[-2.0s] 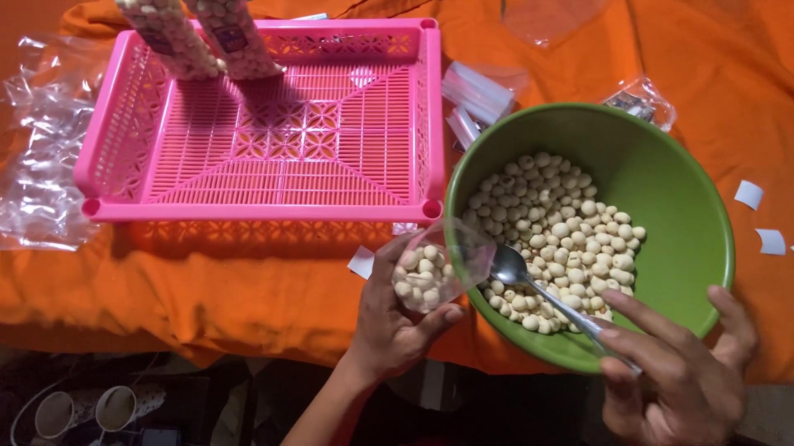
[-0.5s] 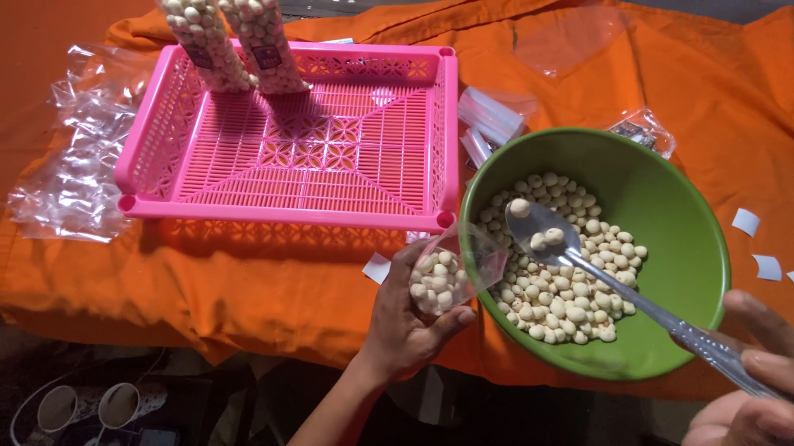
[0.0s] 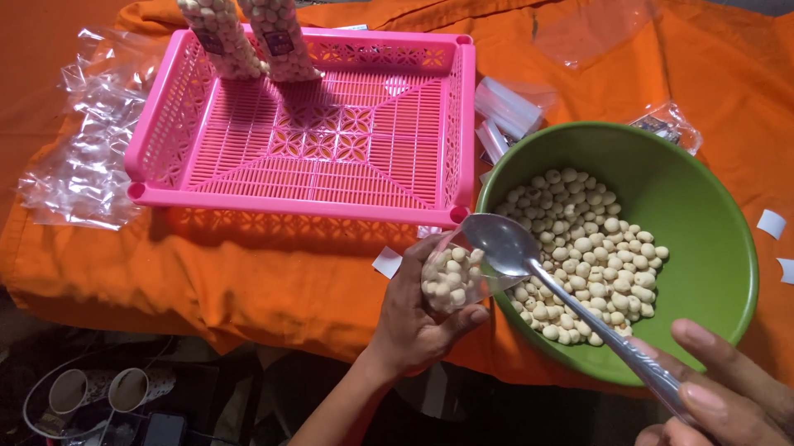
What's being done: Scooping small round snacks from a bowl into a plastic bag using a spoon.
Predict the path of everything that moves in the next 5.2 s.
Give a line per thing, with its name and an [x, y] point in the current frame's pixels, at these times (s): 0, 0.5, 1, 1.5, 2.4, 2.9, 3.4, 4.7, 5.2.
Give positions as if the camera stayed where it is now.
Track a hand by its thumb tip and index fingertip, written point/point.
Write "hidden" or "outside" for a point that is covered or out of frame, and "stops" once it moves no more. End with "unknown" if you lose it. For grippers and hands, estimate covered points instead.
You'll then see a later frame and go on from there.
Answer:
metal spoon: [577, 307] [657, 288] [616, 329] [617, 325] [654, 280] [644, 284] [593, 278] [573, 265] [615, 204]
open clear plastic bag of snacks: [458, 273] [460, 273] [459, 272] [459, 272] [461, 273] [461, 272] [459, 272] [434, 264] [443, 266]
left hand: [483, 313]/[447, 237] [485, 315]/[447, 239] [485, 312]/[446, 234] [486, 314]/[447, 234] [487, 319]/[448, 242] [490, 324]/[447, 237] [492, 318]/[445, 237] [484, 301]/[413, 226] [483, 304]/[424, 232]
right hand: outside/[687, 394] [764, 389]/[755, 347] [704, 396]/[698, 376] [704, 383]/[701, 364] outside/[792, 352] [748, 373]/[708, 376] [606, 312]/[608, 285] [607, 283]/[603, 255] [636, 209]/[667, 195]

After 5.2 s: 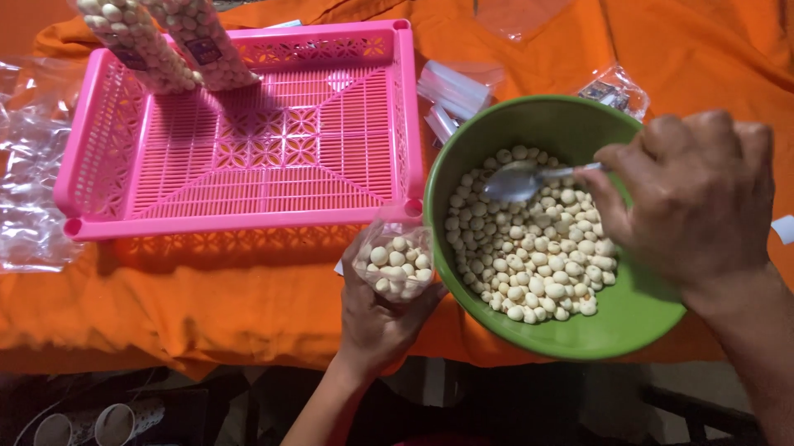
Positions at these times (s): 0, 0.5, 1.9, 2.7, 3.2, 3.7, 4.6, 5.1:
metal spoon: [561, 172] [546, 205] [485, 162] [533, 209] [528, 211] [542, 173] [528, 195] [528, 195]
right hand: [581, 175]/[608, 157] [558, 204]/[581, 188] [516, 163]/[569, 124] [542, 207]/[572, 181] [534, 209]/[565, 187] [551, 169]/[591, 144] [538, 192]/[571, 160] [531, 194]/[563, 168]

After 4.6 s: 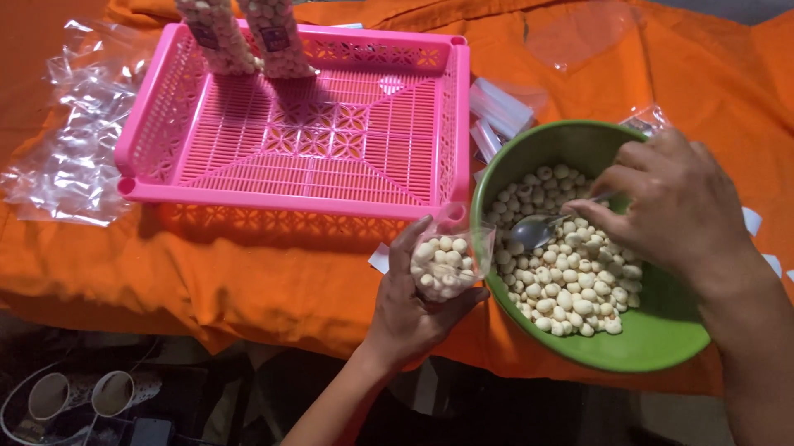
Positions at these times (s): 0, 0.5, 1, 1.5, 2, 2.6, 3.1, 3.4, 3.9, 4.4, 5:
metal spoon: [566, 216] [566, 216] [593, 181] [551, 167] [594, 182] [565, 218] [565, 211] [554, 227] [560, 218] [586, 163] [604, 164]
right hand: [577, 214]/[611, 188] [571, 215]/[604, 195] [599, 175]/[644, 159] [553, 160]/[632, 139] [596, 179]/[653, 158] [565, 211]/[608, 193] [564, 204]/[614, 193] [557, 222]/[595, 203] [569, 216]/[606, 197] [590, 139]/[647, 138] [610, 158]/[672, 146]

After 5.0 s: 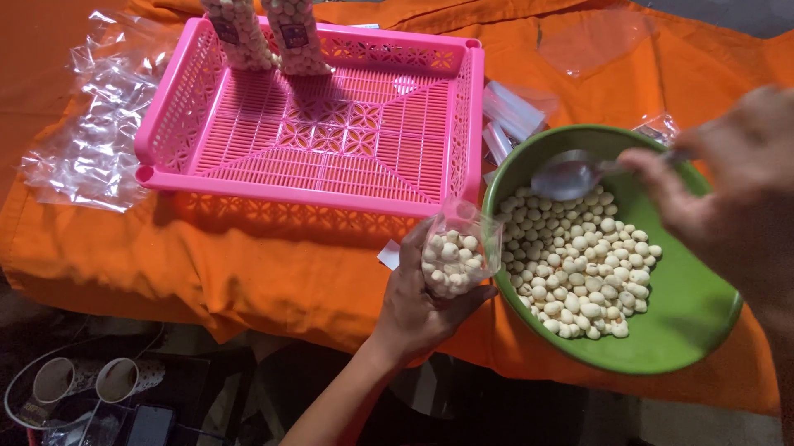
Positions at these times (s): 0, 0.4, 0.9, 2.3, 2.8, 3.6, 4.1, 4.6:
metal spoon: [614, 167] [574, 218] [573, 220] [573, 165] [566, 234] [575, 218] [587, 210] [579, 168]
right hand: [620, 162]/[682, 152] [573, 215]/[619, 200] [581, 219]/[619, 201] [589, 182]/[657, 161] [567, 234]/[604, 214] [585, 218]/[626, 204] [601, 215]/[642, 193] [599, 179]/[674, 157]

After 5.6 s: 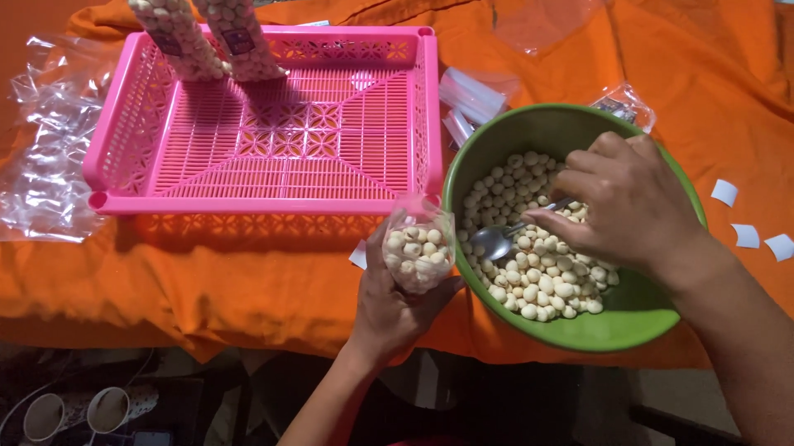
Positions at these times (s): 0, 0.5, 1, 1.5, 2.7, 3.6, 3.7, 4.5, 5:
metal spoon: [527, 223] [525, 223] [557, 188] [517, 148] [535, 229] [588, 166] [579, 154] [580, 198] [535, 229]
open clear plastic bag of snacks: [418, 248] [418, 247] [423, 248] [421, 247] [418, 237] [422, 234] [421, 234] [400, 239] [415, 231]
left hand: [459, 285]/[397, 213] [460, 285]/[397, 213] [460, 288]/[400, 219] [456, 287]/[397, 217] [451, 271]/[389, 199] [449, 279]/[400, 213] [448, 278]/[398, 212] [439, 272]/[390, 220] [448, 268]/[402, 216]
right hand: [531, 220]/[567, 197] [530, 222]/[563, 198] [566, 187]/[610, 165] [530, 160]/[597, 127] [542, 230]/[576, 209] [593, 158]/[638, 148] [587, 140]/[640, 134] [576, 202]/[633, 179] [543, 228]/[581, 212]

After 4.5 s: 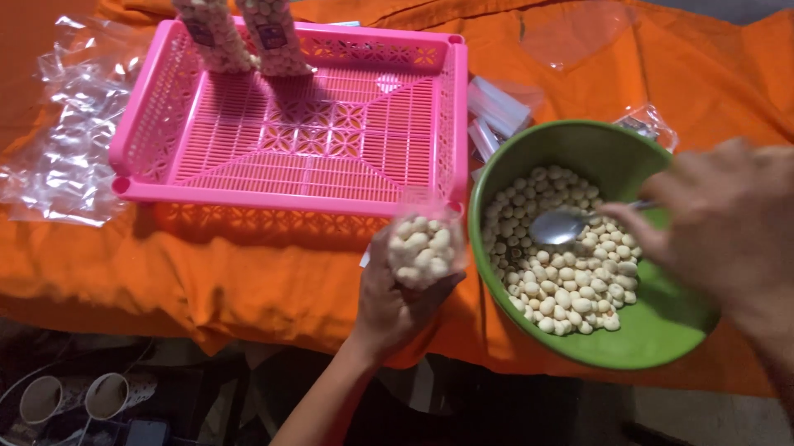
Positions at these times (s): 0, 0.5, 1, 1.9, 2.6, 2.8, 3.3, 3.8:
metal spoon: [599, 214] [553, 242] [566, 222] [609, 170] [558, 232] [567, 226] [593, 204] [538, 181]
open clear plastic bag of snacks: [422, 244] [435, 237] [438, 241] [444, 241] [433, 239] [434, 240] [439, 242] [441, 242]
right hand: [595, 218]/[654, 198] [562, 242]/[600, 228] [584, 222]/[618, 204] [609, 174]/[668, 160] [569, 234]/[599, 216] [580, 228]/[612, 213] [602, 208]/[637, 191] [563, 188]/[613, 159]

